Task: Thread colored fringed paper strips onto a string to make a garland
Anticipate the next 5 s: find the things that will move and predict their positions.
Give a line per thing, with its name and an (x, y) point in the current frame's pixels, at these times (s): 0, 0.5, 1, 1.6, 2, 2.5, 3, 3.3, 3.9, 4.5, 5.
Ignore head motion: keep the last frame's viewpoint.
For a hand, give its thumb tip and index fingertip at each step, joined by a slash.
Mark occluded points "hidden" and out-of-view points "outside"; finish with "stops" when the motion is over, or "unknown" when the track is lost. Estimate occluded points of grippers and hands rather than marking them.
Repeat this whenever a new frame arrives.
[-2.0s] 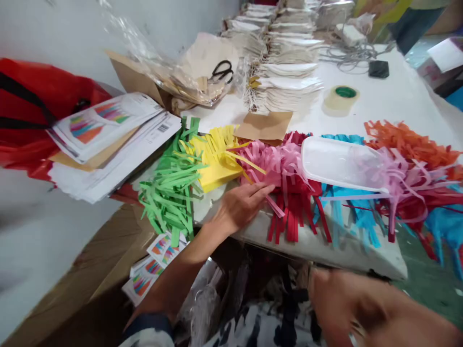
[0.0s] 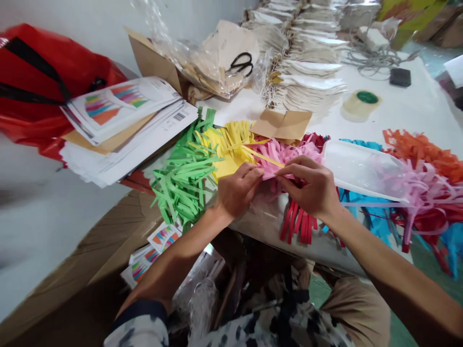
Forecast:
pink fringed paper sheet: (271, 170) (344, 132) (388, 221) outside (376, 319) (358, 259) (355, 263) (354, 246) (363, 266) (414, 195) (364, 242)
left hand: (262, 178)/(264, 174) (260, 172)/(260, 172) (366, 247)/(385, 218) outside outside/(399, 282) (366, 295)/(386, 272) (358, 276)/(360, 273) (352, 248)/(354, 246) (363, 282)/(371, 280) outside/(435, 185) (356, 254)/(365, 255)
right hand: (281, 175)/(276, 175) (389, 113)/(369, 113) unknown

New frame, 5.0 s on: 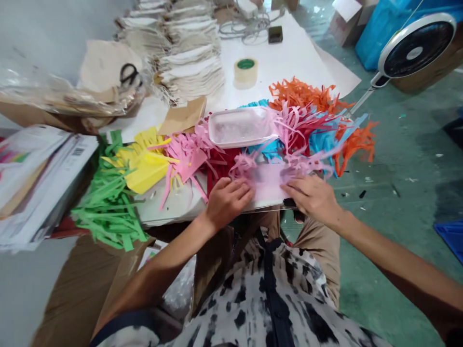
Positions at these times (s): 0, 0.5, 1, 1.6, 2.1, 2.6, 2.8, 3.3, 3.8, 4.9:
pink fringed paper sheet: (269, 181) (263, 189) (274, 181) (273, 190) (272, 191) (269, 189) (269, 188) (278, 185) (276, 183) (270, 185)
left hand: (247, 193)/(257, 191) (245, 201)/(244, 193) (276, 210)/(285, 188) (265, 209)/(264, 189) (257, 193)/(256, 195) (253, 188)/(250, 190) (252, 186)/(251, 186) (278, 212)/(277, 190) (277, 212)/(278, 191) (263, 194)/(263, 192)
right hand: (292, 191)/(281, 187) (288, 198)/(282, 196) (288, 201)/(280, 196) (289, 198)/(284, 198) (288, 186)/(290, 190) (283, 179)/(288, 183) (282, 179)/(289, 183) (292, 177)/(291, 173) (294, 203)/(279, 193) (282, 191)/(280, 190)

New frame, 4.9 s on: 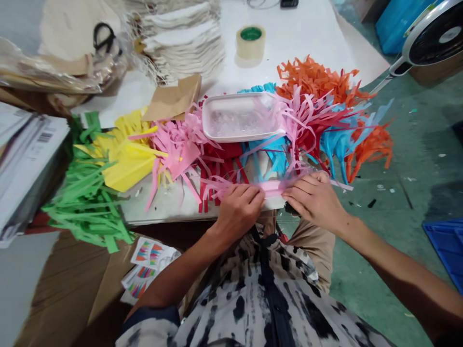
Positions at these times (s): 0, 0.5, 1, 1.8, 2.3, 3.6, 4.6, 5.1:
left hand: (263, 199)/(263, 197) (256, 190)/(250, 192) (257, 185)/(253, 181) (246, 196)/(257, 193) (265, 191)/(260, 191) (263, 190)/(269, 187) (259, 184)/(253, 184) (257, 187)/(261, 187)
right hand: (285, 197)/(283, 194) (284, 186)/(291, 187) (284, 181)/(290, 181) (285, 194)/(282, 192) (285, 187)/(286, 188) (288, 196)/(277, 189) (277, 183)/(281, 182) (280, 186)/(275, 182)

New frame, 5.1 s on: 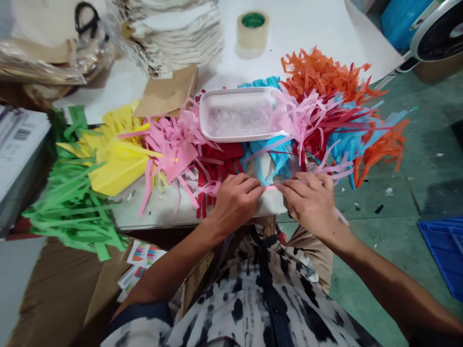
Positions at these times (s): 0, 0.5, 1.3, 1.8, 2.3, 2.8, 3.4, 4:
pink fringed paper sheet: (271, 188) (273, 186) (256, 203) (226, 211) (218, 209) (227, 215) (241, 222) (255, 223)
left hand: (259, 192)/(264, 191) (270, 186)/(266, 190) (274, 161)/(265, 168) (234, 170)/(227, 160) (221, 172)/(223, 171) (236, 182)/(236, 183) (252, 194)/(235, 172) (278, 205)/(274, 202)

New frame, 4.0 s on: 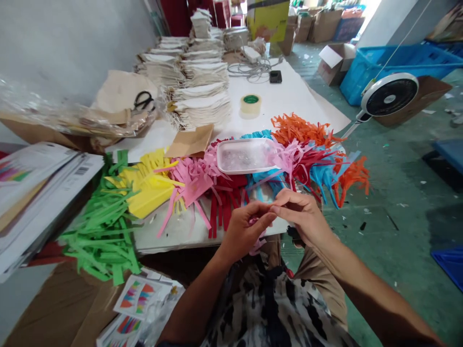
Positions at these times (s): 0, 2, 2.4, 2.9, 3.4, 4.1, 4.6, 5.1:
yellow fringed paper sheet: hidden (137, 194) (137, 194) (130, 198) (133, 197) (133, 203) (126, 216) (248, 203)
stack of yellow fringed paper: (148, 184) (148, 184) (148, 184) (140, 182) (140, 182) (143, 183) (144, 186) (159, 192)
left hand: (276, 215)/(273, 215) (157, 218)/(158, 213) (128, 224)/(127, 220) (114, 209)/(121, 210) (124, 207)/(123, 207) (133, 209)/(123, 207) (112, 201)/(107, 201) (145, 214)/(148, 212)
right hand: (271, 208)/(275, 212) (148, 317)/(151, 325) (146, 204)/(149, 205) (142, 201)/(147, 205) (145, 201)/(145, 202) (135, 209)/(139, 211) (146, 225)/(145, 228) (258, 189)/(266, 188)

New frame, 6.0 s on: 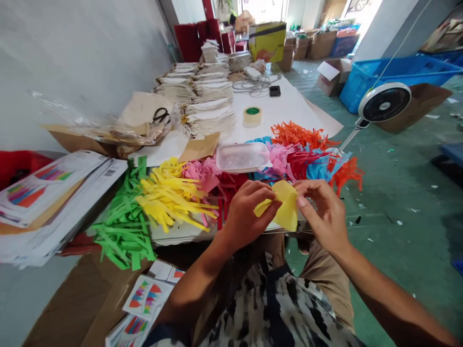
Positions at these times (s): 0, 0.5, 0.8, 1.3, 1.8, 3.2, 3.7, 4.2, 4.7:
yellow fringed paper sheet: (284, 204) (275, 221) (274, 220) (255, 210) (268, 213) (264, 212) (261, 211) (266, 208) (269, 208)
left hand: (280, 202)/(278, 203) (257, 201)/(253, 203) (248, 235)/(273, 233) (231, 202)/(223, 186) (265, 233)/(266, 215) (250, 211)/(247, 214) (248, 209)/(244, 212) (253, 211)/(263, 201) (271, 236)/(271, 216)
right hand: (296, 199)/(295, 189) (292, 208)/(294, 207) (286, 199)/(298, 195) (279, 206)/(274, 195) (284, 224)/(275, 193) (278, 210)/(282, 215) (277, 204)/(283, 209) (277, 205)/(284, 209) (279, 226)/(267, 219)

